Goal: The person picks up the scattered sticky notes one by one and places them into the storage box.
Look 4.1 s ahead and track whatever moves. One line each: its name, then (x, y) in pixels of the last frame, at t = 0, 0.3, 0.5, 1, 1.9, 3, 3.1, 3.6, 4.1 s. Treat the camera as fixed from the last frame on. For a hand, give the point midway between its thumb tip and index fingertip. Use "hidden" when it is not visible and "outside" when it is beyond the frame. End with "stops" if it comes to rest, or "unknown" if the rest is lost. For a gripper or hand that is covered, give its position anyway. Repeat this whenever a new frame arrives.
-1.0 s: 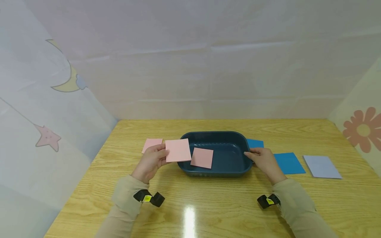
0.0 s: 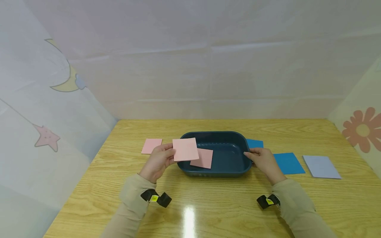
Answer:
pink sticky note pad: (186, 149) (187, 149) (188, 149) (190, 148) (196, 145) (206, 146) (207, 146) (210, 148) (215, 153)
left hand: (180, 147) (181, 147) (183, 147) (185, 146) (190, 142) (204, 143) (206, 143) (210, 145) (210, 146)

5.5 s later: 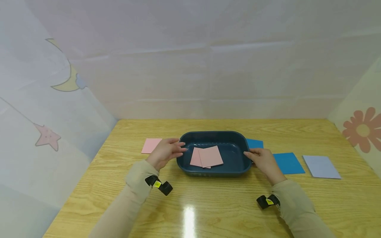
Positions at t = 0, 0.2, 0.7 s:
left hand: (183, 144) (180, 144) (173, 143)

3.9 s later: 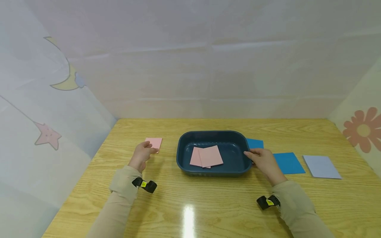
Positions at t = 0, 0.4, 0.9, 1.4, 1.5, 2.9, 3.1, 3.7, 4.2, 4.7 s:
left hand: (156, 146) (154, 146) (152, 147) (152, 148) (152, 148) (149, 147) (148, 146) (147, 147) (147, 147) (150, 144)

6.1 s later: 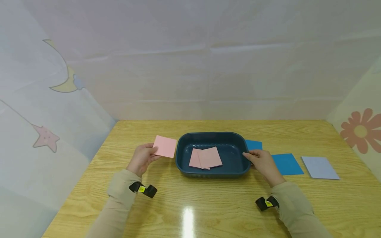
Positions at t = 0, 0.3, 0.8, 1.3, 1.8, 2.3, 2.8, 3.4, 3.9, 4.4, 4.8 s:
pink sticky note pad: (164, 147) (166, 146) (170, 147) (174, 147) (178, 147) (183, 146) (188, 145) (193, 144) (196, 145) (200, 144) (202, 145)
left hand: (160, 146) (162, 145) (166, 146) (170, 146) (174, 145) (179, 145) (184, 144) (189, 143) (193, 143) (197, 142) (200, 142)

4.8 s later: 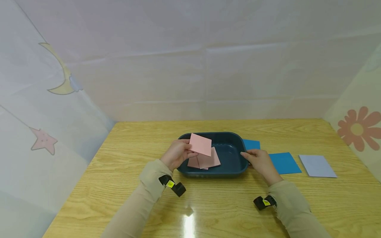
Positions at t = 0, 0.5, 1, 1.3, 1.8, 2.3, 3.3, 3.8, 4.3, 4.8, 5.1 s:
pink sticky note pad: (200, 145) (205, 147) (209, 148) (212, 150) (218, 153) stops
left hand: (198, 142) (203, 146) (209, 147) (207, 146) (195, 143) (186, 141) (178, 145) (181, 149) stops
right hand: (247, 153) (247, 153) (247, 153) (247, 153) (247, 153) (248, 153) (248, 152) (254, 151) (265, 150) (273, 150) (272, 149)

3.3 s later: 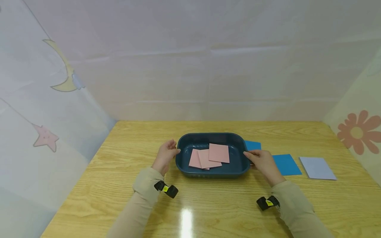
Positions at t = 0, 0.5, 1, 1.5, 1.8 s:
right hand: (250, 153) (256, 152) (267, 151) (274, 151) (273, 150)

